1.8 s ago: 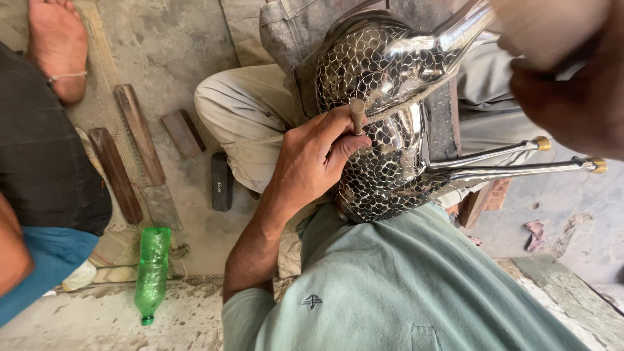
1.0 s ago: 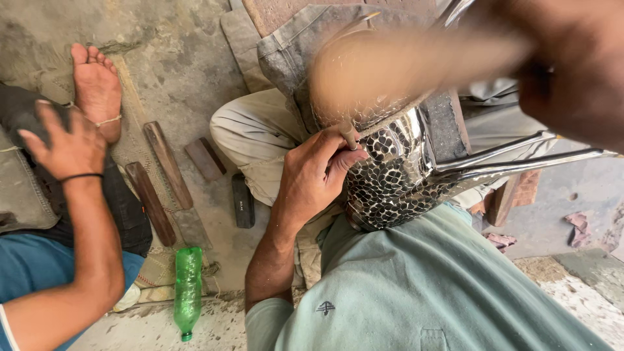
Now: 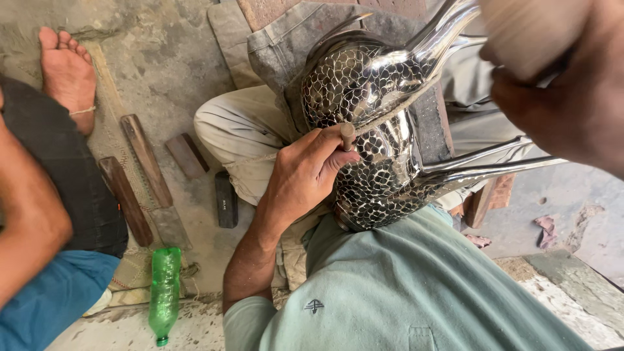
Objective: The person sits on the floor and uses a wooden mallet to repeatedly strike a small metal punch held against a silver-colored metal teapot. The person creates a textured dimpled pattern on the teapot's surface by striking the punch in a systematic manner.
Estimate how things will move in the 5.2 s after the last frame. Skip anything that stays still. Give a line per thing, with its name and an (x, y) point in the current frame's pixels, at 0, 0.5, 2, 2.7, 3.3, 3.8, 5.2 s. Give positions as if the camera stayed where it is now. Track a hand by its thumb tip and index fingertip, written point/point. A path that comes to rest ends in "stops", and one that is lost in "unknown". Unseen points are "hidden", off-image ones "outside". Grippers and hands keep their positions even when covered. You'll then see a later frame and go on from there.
wooden mallet: (534, 34) (544, 39) (469, 90) (535, 64) (470, 107) (471, 104) (504, 92)
small metal punch: (348, 137) (351, 135) (364, 139) (368, 142) (365, 146) (368, 141) (296, 155)
left hand: (358, 157)/(350, 135) (357, 157)/(353, 129) (356, 155)/(365, 128) (355, 158)/(365, 133) (354, 157)/(366, 134) (352, 154)/(367, 129) (321, 159)/(309, 153)
right hand: (499, 63)/(490, 25) (508, 76)/(497, 37) (553, 87)/(525, 52) (532, 98)/(514, 68) (535, 102)/(533, 70) (540, 95)/(530, 66) (467, 139)/(487, 105)

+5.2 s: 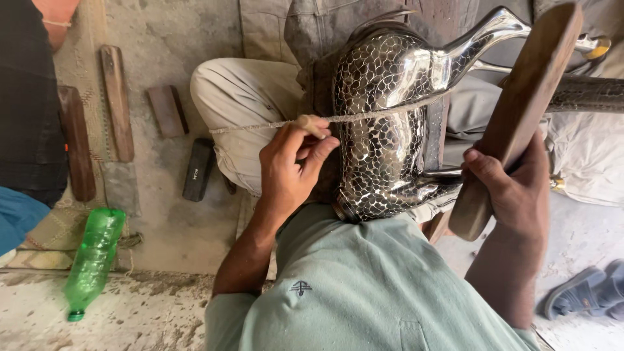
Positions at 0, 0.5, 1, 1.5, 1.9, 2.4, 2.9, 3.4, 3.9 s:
wooden mallet: (517, 119) (559, 83) (580, 123) (584, 117) (485, 118) (490, 117) (543, 110) (464, 100) (404, 91)
small metal punch: (312, 127) (405, 127) (399, 123) (394, 123) (386, 128) (386, 127) (390, 127) (356, 118) (353, 125)
left hand: (337, 138)/(326, 128) (388, 148)/(404, 114) (382, 146)/(401, 112) (377, 146)/(398, 109) (371, 144)/(397, 110) (371, 142)/(395, 107) (370, 139)/(397, 109) (365, 139)/(361, 118) (363, 139)/(356, 124)
right hand: (475, 154)/(496, 128) (518, 140)/(556, 99) (550, 126)/(559, 77) (550, 126)/(557, 83) (546, 132)/(549, 95) (543, 126)/(553, 86) (540, 153)/(555, 97) (516, 126)/(523, 92) (480, 93)/(471, 70)

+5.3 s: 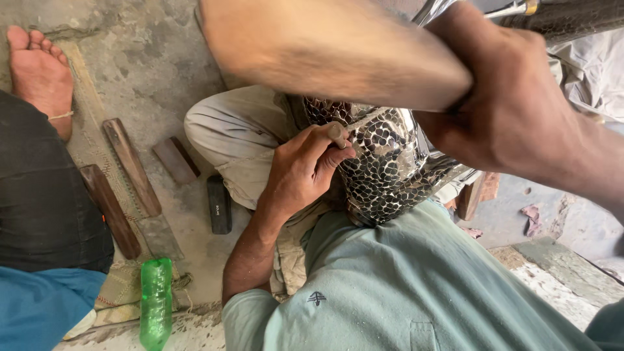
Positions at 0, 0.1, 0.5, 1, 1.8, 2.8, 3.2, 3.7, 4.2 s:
wooden mallet: (341, 54) (377, 102) (374, 95) (370, 99) (372, 100) (218, 77) (269, 99) (330, 119) (308, 127)
small metal punch: (338, 137) (339, 145) (336, 142) (336, 144) (335, 146) (306, 143) (309, 143) (324, 152) (328, 153)
left hand: (352, 155)/(346, 143) (352, 154)/(345, 143) (351, 155)/(344, 143) (349, 154)/(343, 144) (347, 156)/(341, 145) (336, 147)/(324, 144) (339, 148)/(328, 147) (341, 153)/(331, 150) (343, 156)/(336, 150)
right hand: (418, 92)/(415, 50) (435, 81)/(427, 46) (451, 89)/(444, 45) (448, 90)/(437, 49) (464, 98)/(447, 59) (362, 102)/(320, 31) (353, 52)/(356, 32) (365, 78)/(367, 57) (391, 95)/(394, 74)

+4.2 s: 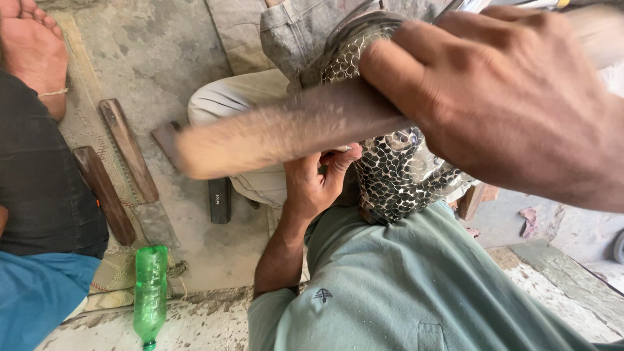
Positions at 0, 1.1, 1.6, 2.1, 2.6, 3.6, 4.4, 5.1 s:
wooden mallet: (327, 122) (363, 120) (375, 111) (367, 110) (433, 112) (557, 62) (443, 49) (425, 114)
small metal punch: (340, 149) hidden (342, 143) (314, 139) (290, 136) (306, 146) (353, 146) (360, 156)
left hand: (356, 152)/(349, 146) (361, 156)/(353, 141) (362, 151)/(354, 140) (358, 149)/(353, 138) (320, 137)/(306, 128) (333, 154)/(319, 138) (368, 158)/(357, 151) (374, 164)/(362, 152)
right hand: (418, 94)/(422, 71) (436, 103)/(424, 71) (456, 106)/(454, 76) (468, 96)/(459, 70) (498, 140)/(508, 88) (487, 138)/(498, 117) (527, 42)/(489, 7) (483, 80)/(460, 60)

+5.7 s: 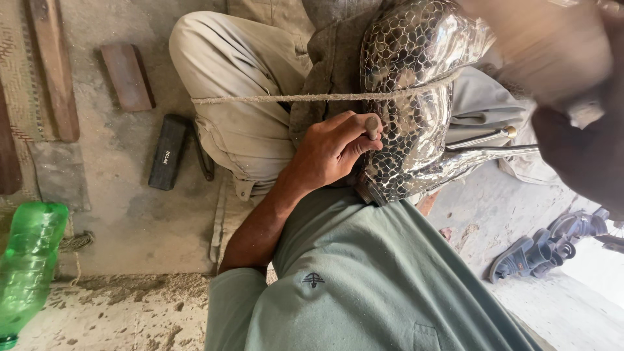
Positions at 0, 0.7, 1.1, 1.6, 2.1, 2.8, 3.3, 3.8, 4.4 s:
wooden mallet: (546, 47) (575, 47) (514, 78) (553, 25) (479, 82) (588, 35) (467, 98) (455, 112) (454, 125)
right hand: (539, 75)/(514, 52) (555, 77)/(520, 56) (557, 79)/(524, 57) (557, 64)/(533, 38) (558, 73)/(537, 51) (544, 82)/(529, 57) (548, 81)/(529, 50) (546, 122)/(519, 78) (552, 142)/(524, 92)

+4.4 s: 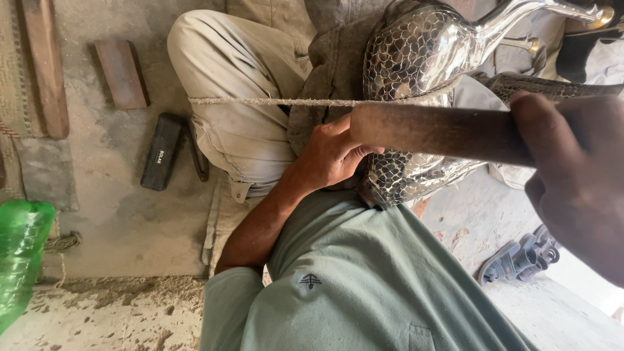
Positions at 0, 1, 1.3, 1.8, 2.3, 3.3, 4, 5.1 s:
wooden mallet: (458, 132) (469, 110) (574, 53) (594, 61) (564, 55) (469, 120) (465, 139) (547, 40)
small metal punch: hidden (372, 134) (377, 123) (377, 125) (376, 125) hidden hidden (371, 117)
left hand: (372, 145)/(373, 131) (381, 143)/(378, 128) (384, 139)/(381, 125) (383, 140)/(382, 122) (384, 141)/(380, 125) (373, 144)/(371, 125) (380, 155)/(380, 130) (382, 135)/(379, 118)
right hand: (554, 150)/(529, 101) (549, 117)/(524, 74) (553, 86)/(533, 46) (553, 82)/(533, 45) (551, 86)/(533, 56) (551, 135)/(536, 83) (545, 149)/(531, 101) (526, 66)/(514, 38)

